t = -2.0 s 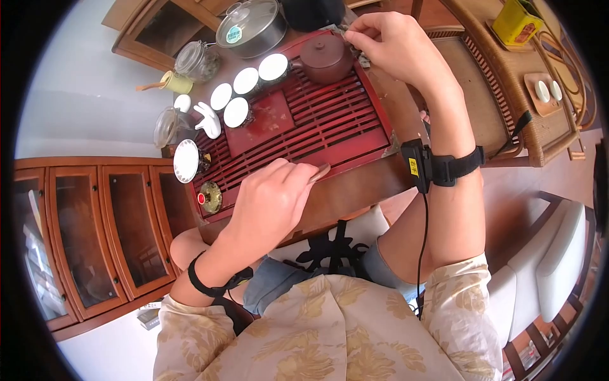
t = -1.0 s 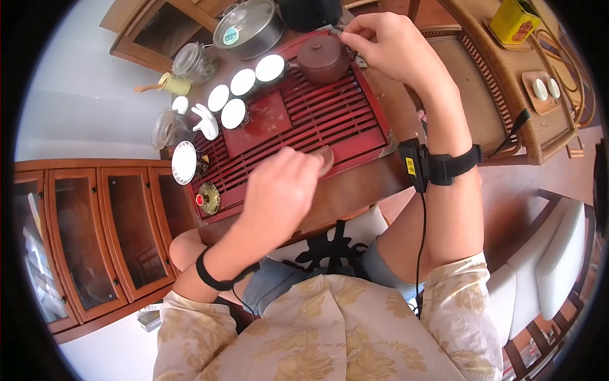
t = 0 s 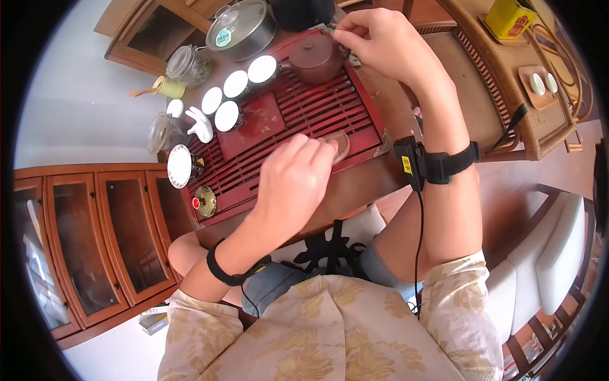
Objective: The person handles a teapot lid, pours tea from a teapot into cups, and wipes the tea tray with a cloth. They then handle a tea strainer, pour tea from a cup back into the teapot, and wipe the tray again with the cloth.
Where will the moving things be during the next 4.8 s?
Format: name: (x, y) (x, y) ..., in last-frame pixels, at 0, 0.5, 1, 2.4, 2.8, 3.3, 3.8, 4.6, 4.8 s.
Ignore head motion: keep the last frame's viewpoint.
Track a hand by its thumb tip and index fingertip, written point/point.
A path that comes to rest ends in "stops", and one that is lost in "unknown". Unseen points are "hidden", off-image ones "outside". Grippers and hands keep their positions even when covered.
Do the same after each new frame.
small brown tea tray scraper: (338, 146) (361, 138) (380, 151) (369, 140) (353, 121) (333, 138) (319, 162) (354, 134) (361, 135)
left hand: (325, 162)/(330, 152) (347, 150)/(348, 145) (359, 160)/(366, 150) (351, 149)/(358, 139) (339, 133)/(343, 124) (318, 156)/(326, 140) (304, 173)/(308, 160) (335, 132)/(344, 127) (339, 131)/(352, 128)

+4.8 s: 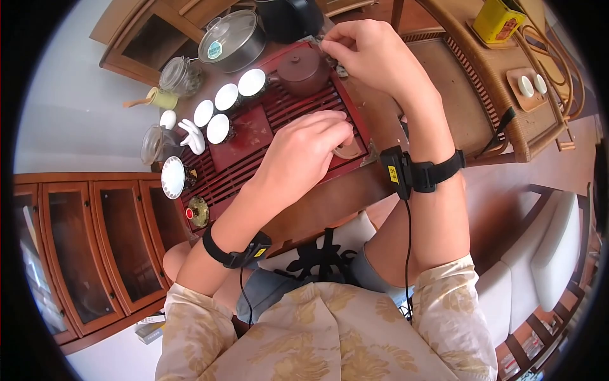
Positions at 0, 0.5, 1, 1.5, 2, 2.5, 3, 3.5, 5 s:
small brown tea tray scraper: (347, 146) (301, 168) (260, 145) (235, 138) (217, 148) (239, 140) (240, 142) (240, 142) (205, 177)
left hand: (325, 143)/(338, 140) (277, 169)/(292, 166) (264, 154)/(259, 117) (220, 146)/(201, 96) (183, 151)/(178, 122) (135, 160)/(129, 139) (116, 168)/(115, 154) (70, 214)/(70, 190) (63, 242)/(57, 218)
right hand: (326, 44)/(330, 38) (324, 45)/(329, 39) (274, 74)/(277, 72) (241, 138)/(237, 123) (242, 139)/(234, 124) (241, 138)/(234, 123) (242, 141)/(237, 127) (242, 143)/(237, 128) (219, 174)/(207, 175)

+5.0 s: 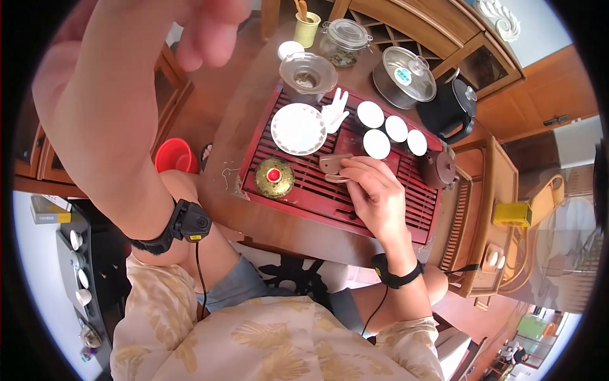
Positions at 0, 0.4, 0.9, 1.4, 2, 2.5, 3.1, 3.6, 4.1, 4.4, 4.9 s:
small brown tea tray scraper: (335, 167) (332, 185) (323, 166) (370, 185) (417, 168) (404, 162) (403, 161) (403, 162) (410, 161) (406, 159) (398, 165)
left hand: (107, 1)/outside (108, 12)/outside outside outside outside outside outside outside outside outside outside
right hand: (351, 179)/(347, 172) (348, 196)/(344, 191) (339, 179)/(335, 172) (386, 192)/(385, 185) (425, 173)/(427, 165) (413, 167)/(415, 158) (412, 167)/(414, 158) (411, 168)/(413, 158) (411, 167)/(410, 154) (406, 165)/(406, 151) (400, 168)/(398, 158)

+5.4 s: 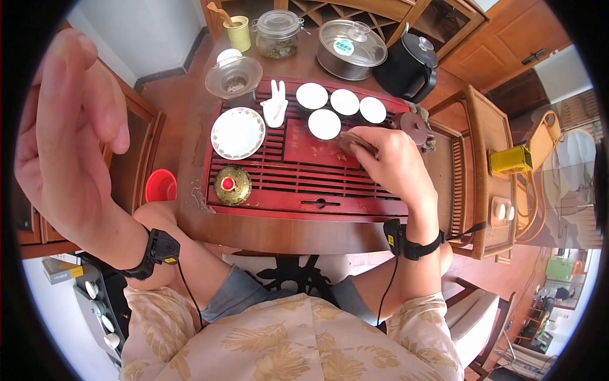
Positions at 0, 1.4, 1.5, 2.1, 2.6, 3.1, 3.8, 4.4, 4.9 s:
small brown tea tray scraper: (355, 143) (370, 144) (367, 145) (372, 147) (410, 121) (369, 132) stops
left hand: (58, 81)/(95, 56) (62, 96)/(87, 82) (62, 98)/(88, 83) (68, 85)/(98, 67) (119, 67)/(152, 54) (210, 86)/(225, 84) (324, 139)/(323, 130) (316, 143)/(315, 139) (313, 139)/(311, 137)
right hand: (356, 148)/(351, 136) (369, 148)/(365, 139) (367, 147)/(363, 138) (373, 148)/(369, 136) (408, 123)/(411, 105) (369, 136)/(366, 123) stops

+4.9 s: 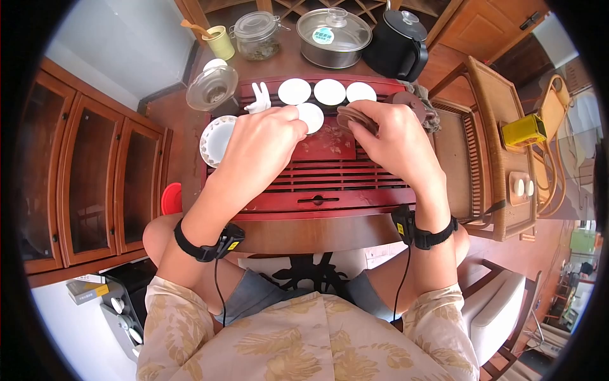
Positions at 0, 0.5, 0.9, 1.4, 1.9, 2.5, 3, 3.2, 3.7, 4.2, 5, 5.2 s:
small brown tea tray scraper: (354, 119) (354, 120) (337, 119) (314, 121) (328, 120) (324, 128) (342, 121) (339, 127) (337, 127) (347, 119) (336, 127) (317, 123)
small teacup with white interior: (309, 118) (286, 121) stops
left hand: (299, 136)/(297, 134) (276, 138)/(271, 136) (274, 137)/(270, 131) (257, 115)/(241, 108) (253, 113)/(237, 106) stops
right hand: (353, 123)/(349, 110) (354, 124)/(348, 111) (337, 124)/(331, 113) (319, 125)/(316, 117) (326, 124)/(322, 112) (328, 130)/(324, 122) (340, 126)/(335, 114) (341, 132)/(337, 119) (337, 129)/(342, 129) (350, 125)/(350, 114) (341, 130)/(332, 117) (330, 129)/(320, 116)

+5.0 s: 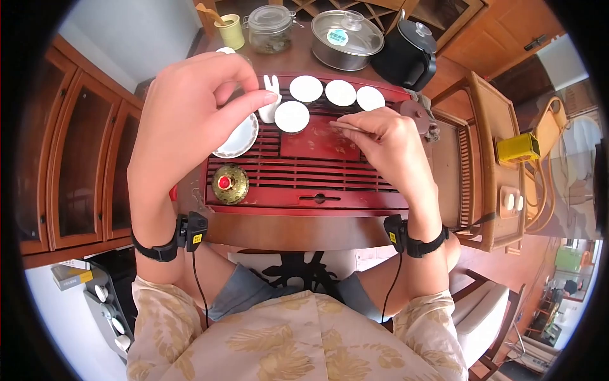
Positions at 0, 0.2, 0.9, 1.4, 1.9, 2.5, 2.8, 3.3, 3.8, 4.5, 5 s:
small brown tea tray scraper: (346, 128) (327, 122) (341, 129) (336, 135) (347, 123) (337, 126) (321, 142) (323, 140) (340, 148) (337, 144) (354, 128)
right hand: (350, 132)/(343, 118) (339, 130)/(331, 115) (352, 139)/(341, 123) (343, 142)/(335, 130) (353, 129)/(349, 118) (343, 133)/(338, 118) (337, 148)/(324, 134) (341, 145)/(330, 132) (350, 152)/(337, 141) (351, 144)/(336, 133) (364, 134)/(356, 119)

